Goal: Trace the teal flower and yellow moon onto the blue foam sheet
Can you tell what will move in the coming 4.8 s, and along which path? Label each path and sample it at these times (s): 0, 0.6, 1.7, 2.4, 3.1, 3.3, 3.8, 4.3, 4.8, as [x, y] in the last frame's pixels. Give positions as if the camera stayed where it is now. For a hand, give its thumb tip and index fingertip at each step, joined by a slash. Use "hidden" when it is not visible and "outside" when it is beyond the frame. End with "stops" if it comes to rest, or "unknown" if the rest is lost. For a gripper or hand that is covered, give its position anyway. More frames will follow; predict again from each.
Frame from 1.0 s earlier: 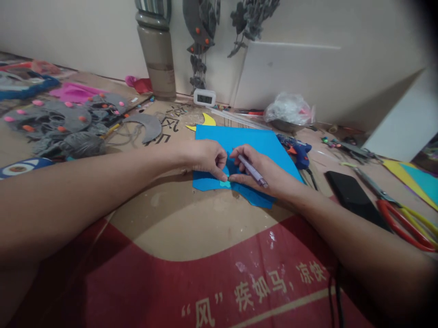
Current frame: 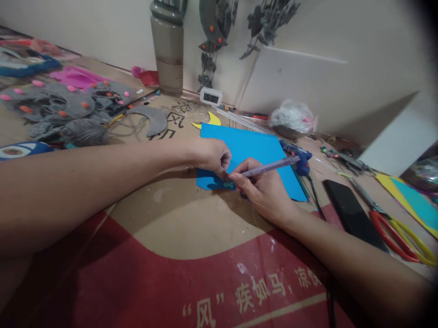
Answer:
right hand: [228, 175]/[235, 181] [225, 174]/[232, 180] [225, 174]/[233, 183] [226, 173]/[234, 184] [229, 172]/[236, 184] [229, 172]/[236, 185] [229, 172]/[236, 183] [229, 173]/[239, 186] [231, 171]/[243, 187]

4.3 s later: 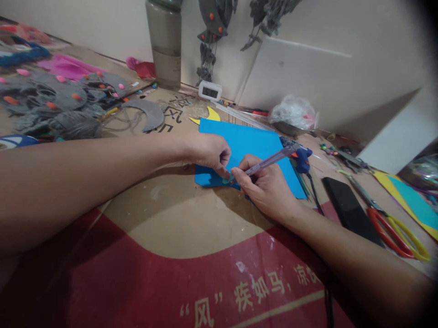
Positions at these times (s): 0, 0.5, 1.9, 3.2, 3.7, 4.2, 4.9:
purple pen: [265, 163] [266, 162] [281, 153] [278, 154] [281, 159] [322, 148] [336, 249]
small teal flower cutout: [228, 180] [229, 181] [209, 169] [203, 174] stops
left hand: [225, 177]/[220, 168] [226, 176]/[219, 168] [207, 167]/[208, 163] [215, 178]/[212, 182] [212, 178]/[198, 188] [214, 162]/[206, 176] [212, 158]/[201, 171]
right hand: [228, 170]/[239, 183] [231, 168]/[242, 184] [258, 141]/[248, 150] [256, 145]/[247, 153] [259, 147]/[248, 154] [308, 127]/[299, 124] [283, 209]/[264, 197]

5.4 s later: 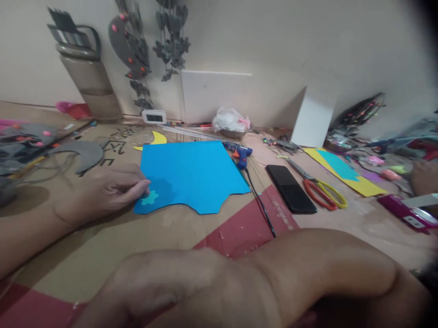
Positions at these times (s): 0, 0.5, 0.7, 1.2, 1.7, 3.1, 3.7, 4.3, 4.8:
purple pen: [194, 267] [183, 298] [179, 309] [178, 317] [185, 315] [185, 305] [199, 218] [208, 180] [205, 184]
left hand: [150, 184]/[144, 198] [150, 184]/[144, 197] [150, 184]/[145, 198] [143, 173]/[143, 190] [144, 174]/[144, 189] [149, 180]/[148, 192] [147, 175]/[148, 185] [143, 201]/[149, 205] [142, 202]/[149, 205]

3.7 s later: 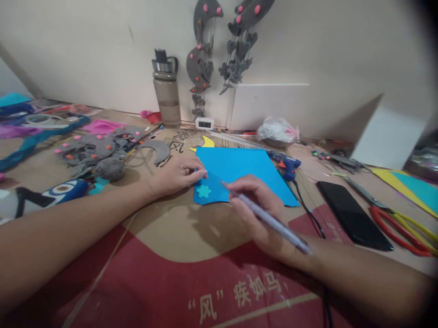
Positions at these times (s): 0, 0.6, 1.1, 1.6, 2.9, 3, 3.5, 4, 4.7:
purple pen: [266, 217] [262, 184] [259, 188] [251, 192] [265, 178] [264, 178] [266, 180] [250, 184] [241, 184]
left hand: [207, 172]/[205, 180] [203, 193]/[205, 198] [202, 194]/[205, 197] [200, 196]/[203, 200] [200, 197]/[206, 202] [200, 198]/[206, 202] [200, 199]/[207, 203] stops
right hand: [232, 203]/[229, 191] [235, 174]/[233, 171] [231, 177]/[229, 174] [223, 185]/[220, 179] [242, 168]/[238, 167] [241, 168]/[237, 168] [238, 171]/[232, 177] [223, 182]/[222, 183] [214, 189]/[218, 196]

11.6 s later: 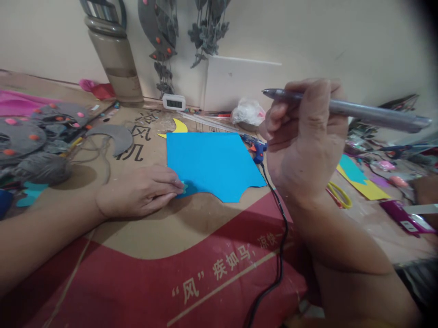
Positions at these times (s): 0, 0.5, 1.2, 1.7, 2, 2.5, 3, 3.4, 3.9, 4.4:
purple pen: [348, 108] [237, 150] [212, 168] [212, 168] [212, 169] [210, 168] [208, 169] [207, 168] [205, 166] [201, 160]
right hand: [315, 80]/[291, 96] [199, 156]/[203, 160] [190, 178]/[195, 185] [189, 179]/[194, 187] [188, 179]/[194, 186] [187, 178]/[192, 184] [184, 179]/[189, 185] [183, 178]/[188, 182] [183, 176]/[187, 180] [181, 174]/[187, 180]

